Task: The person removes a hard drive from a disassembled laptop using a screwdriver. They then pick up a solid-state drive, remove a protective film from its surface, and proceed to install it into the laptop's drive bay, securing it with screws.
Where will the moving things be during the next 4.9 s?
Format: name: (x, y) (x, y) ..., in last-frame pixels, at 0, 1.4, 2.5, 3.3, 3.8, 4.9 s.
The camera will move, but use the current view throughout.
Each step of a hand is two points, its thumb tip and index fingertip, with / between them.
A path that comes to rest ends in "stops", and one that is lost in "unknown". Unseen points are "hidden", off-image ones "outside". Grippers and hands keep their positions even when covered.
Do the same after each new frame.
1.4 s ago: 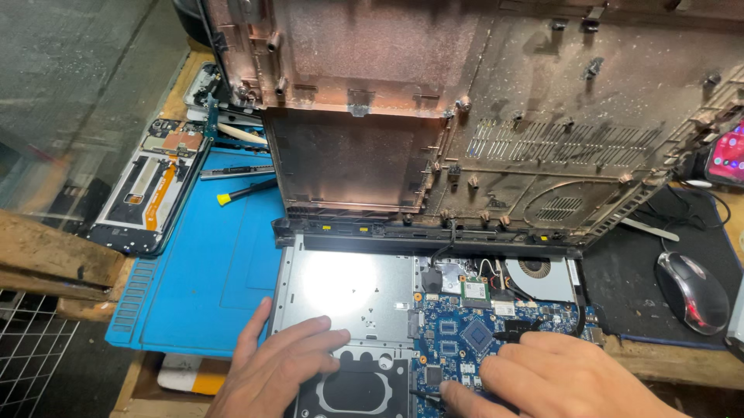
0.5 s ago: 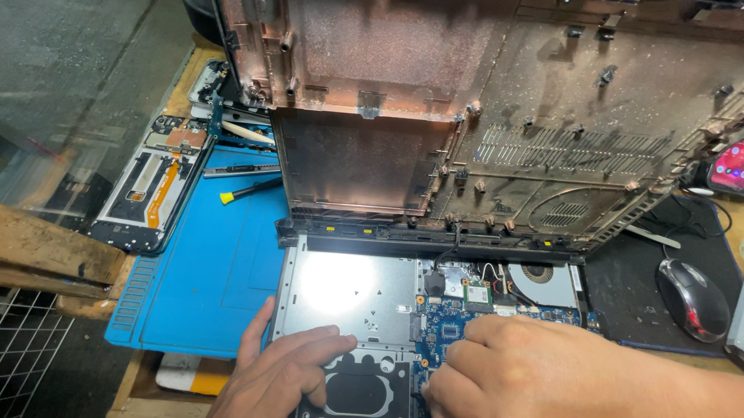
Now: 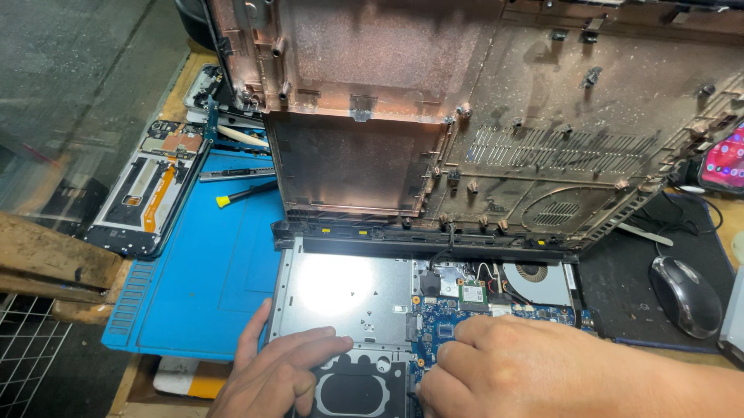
blue and black hard drive in metal caddy: (351, 392) (347, 395) (361, 310) outside outside outside
blue-handled screwdriver: hidden (730, 346) (666, 313) (695, 347) stops
left hand: (321, 373)/(304, 394) (326, 401)/(297, 373) (295, 279)/(392, 272) outside/(422, 377) outside outside
right hand: outside/(474, 394) (705, 342)/(710, 323) (653, 316)/(666, 305) (659, 413)/(679, 393) outside outside

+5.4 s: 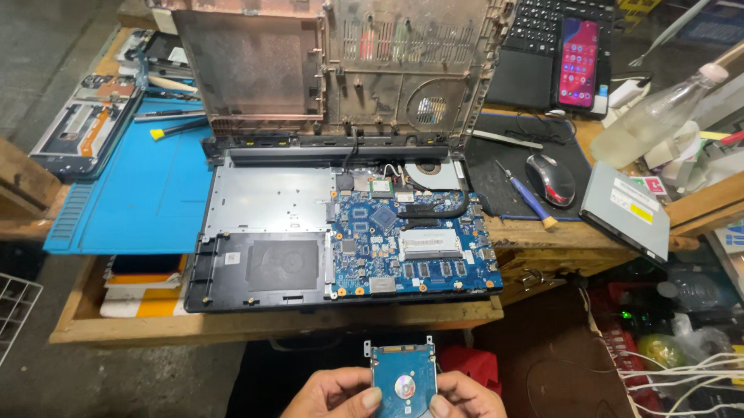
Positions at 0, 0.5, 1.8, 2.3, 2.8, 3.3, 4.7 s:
blue and black hard drive in metal caddy: (403, 387) (349, 266) (310, 96) (302, 100) (306, 109) (303, 102) (296, 87)
blue-handled screwdriver: (525, 194) (525, 194) (415, 23) (414, 65) (400, 72) (396, 71) (395, 130)
left hand: (375, 391)/(395, 385) (303, 297)/(329, 260) (305, 91)/(304, 80) (295, 94)/(301, 81) (299, 105)/(304, 89) (299, 97)/(309, 85) (299, 90)/(306, 71)
right hand: (435, 395)/(423, 386) (536, 300)/(540, 278) (426, 43)/outside (421, 75)/(430, 45) (398, 86)/(406, 49) (397, 83)/(403, 47) (403, 128)/(388, 135)

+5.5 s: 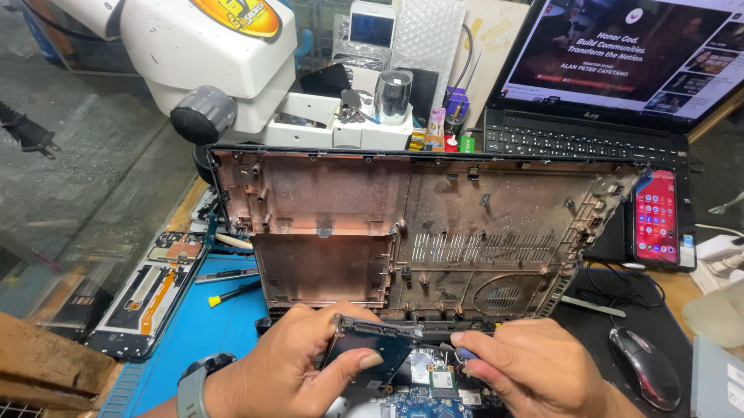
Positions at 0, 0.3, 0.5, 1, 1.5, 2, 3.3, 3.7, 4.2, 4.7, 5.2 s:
blue and black hard drive in metal caddy: (367, 354) (369, 346) (369, 346) (371, 350) (347, 378) (284, 417) outside outside outside outside outside
blue-handled screwdriver: (467, 354) (478, 342) (475, 336) (477, 335) (471, 347) (405, 367) (411, 392) (422, 395) (419, 393) hidden hidden
left hand: (371, 360)/(376, 339) (367, 346)/(381, 323) (370, 344)/(383, 319) (371, 349)/(384, 320) (350, 372)/(375, 313) (278, 377)/(313, 343) (290, 405)/(332, 367) (287, 405)/(324, 354) (251, 403)/(278, 365) (236, 394)/(261, 351) (248, 406)/(257, 356)
right hand: (467, 362)/(462, 332) (468, 377)/(472, 308) (467, 345)/(467, 318) (482, 345)/(472, 309) (465, 365)/(449, 335) (401, 389)/(382, 363) (400, 416)/(392, 391) outside/(405, 391) (417, 415)/(409, 381) outside/(362, 392) outside/(351, 394)

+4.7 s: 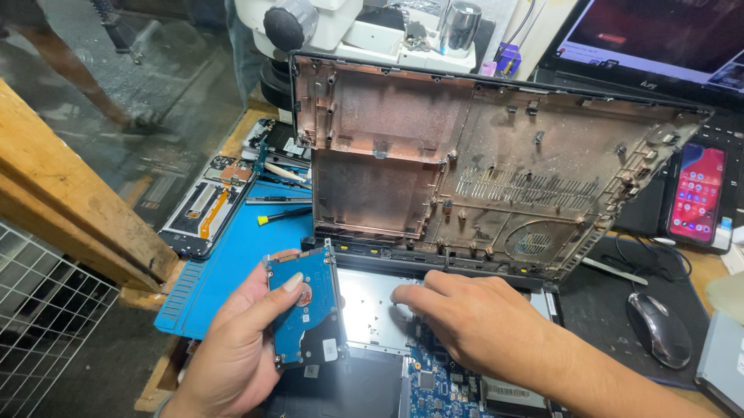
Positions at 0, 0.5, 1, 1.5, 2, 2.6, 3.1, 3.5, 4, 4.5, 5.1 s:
blue and black hard drive in metal caddy: (306, 308) (311, 305) (316, 305) (318, 310) (325, 312) (327, 312) (330, 322) (333, 319) (330, 297) (336, 284) (346, 283)
blue-handled screwdriver: hidden hidden hidden hidden (399, 367) (399, 367) (415, 372) (409, 364) (410, 342) (411, 316) (436, 314)
left hand: (294, 279)/(312, 253) (302, 291)/(307, 257) (311, 294)/(312, 250) (320, 297)/(328, 249) (327, 296)/(334, 248) (331, 300)/(337, 250) (340, 321)/(323, 262) (340, 311)/(333, 260) (340, 291)/(330, 248) (347, 270)/(341, 233) (357, 271)/(349, 231)
right hand: (428, 323)/(399, 296) (413, 332)/(386, 302) (418, 327)/(385, 299) (432, 370)/(396, 326) (432, 389)/(408, 359) (437, 391)/(410, 358) (431, 379)/(427, 384) (436, 376)/(418, 350) (419, 351)/(410, 335) (422, 319)/(414, 315) (426, 332)/(423, 305)

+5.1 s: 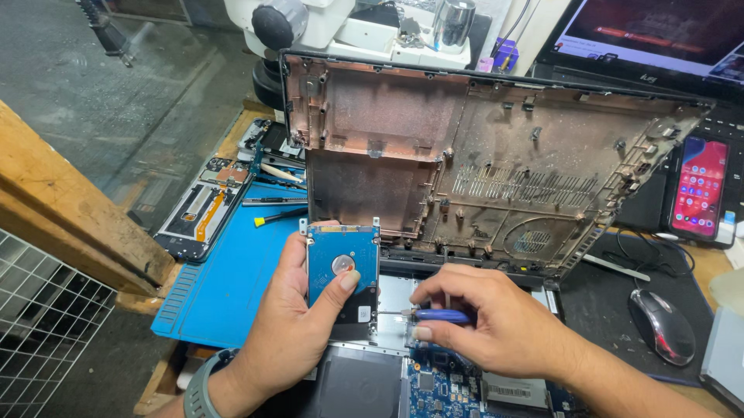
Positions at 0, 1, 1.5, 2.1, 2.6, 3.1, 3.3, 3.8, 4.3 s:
blue and black hard drive in metal caddy: (343, 284) (337, 283) (291, 279) (279, 301) (284, 307) (294, 310) (295, 303) (359, 306) (381, 374)
blue-handled screwdriver: (435, 315) (438, 318) (423, 296) hidden hidden hidden hidden (458, 328) (477, 335)
left hand: (355, 273)/(346, 232) (349, 272)/(341, 231) (300, 273)/(286, 224) (285, 291)/(275, 245) (292, 300)/(281, 254) (290, 291)/(312, 252) (286, 288)/(307, 247) (343, 316)/(328, 280) (368, 394)/(395, 320)
right hand: (425, 333)/(422, 306) (433, 332)/(425, 309) (440, 315)/(420, 288) (409, 319)/(395, 295) (403, 319)/(390, 305) (396, 317)/(397, 299) (423, 314)/(407, 288) (412, 343)/(405, 329) (432, 374)/(425, 366)

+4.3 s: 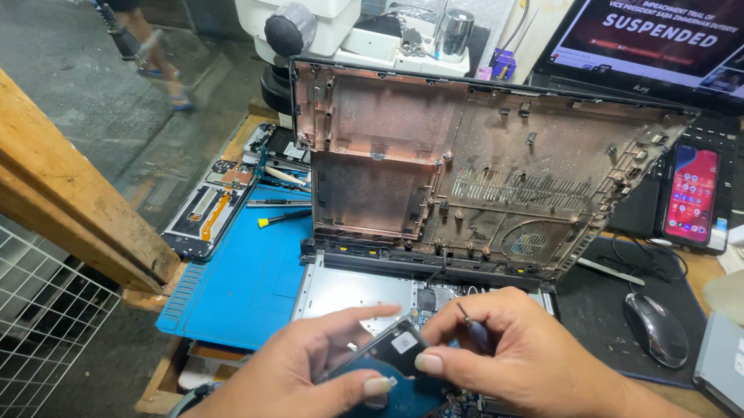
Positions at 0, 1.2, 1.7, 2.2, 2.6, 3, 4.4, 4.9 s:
blue and black hard drive in metal caddy: (384, 369) (347, 323) (347, 316) (350, 315) (351, 315) (346, 315) (350, 322) (348, 323)
blue-handled screwdriver: (477, 332) (443, 306) (446, 320) (447, 309) (445, 313) (457, 312) hidden hidden
left hand: (371, 388)/(397, 318) (346, 292)/(366, 264) (351, 315)/(344, 257) (356, 314)/(346, 259) (358, 311)/(350, 261) (352, 307)/(350, 262) (357, 315)/(357, 270) (354, 315)/(353, 268)
right hand: (433, 369)/(426, 363) (444, 327)/(441, 294) (454, 320)/(441, 332) (456, 328)/(452, 302) (453, 315)/(438, 311) (439, 325)/(437, 293) (405, 306)/(402, 300) (402, 306)/(402, 295)

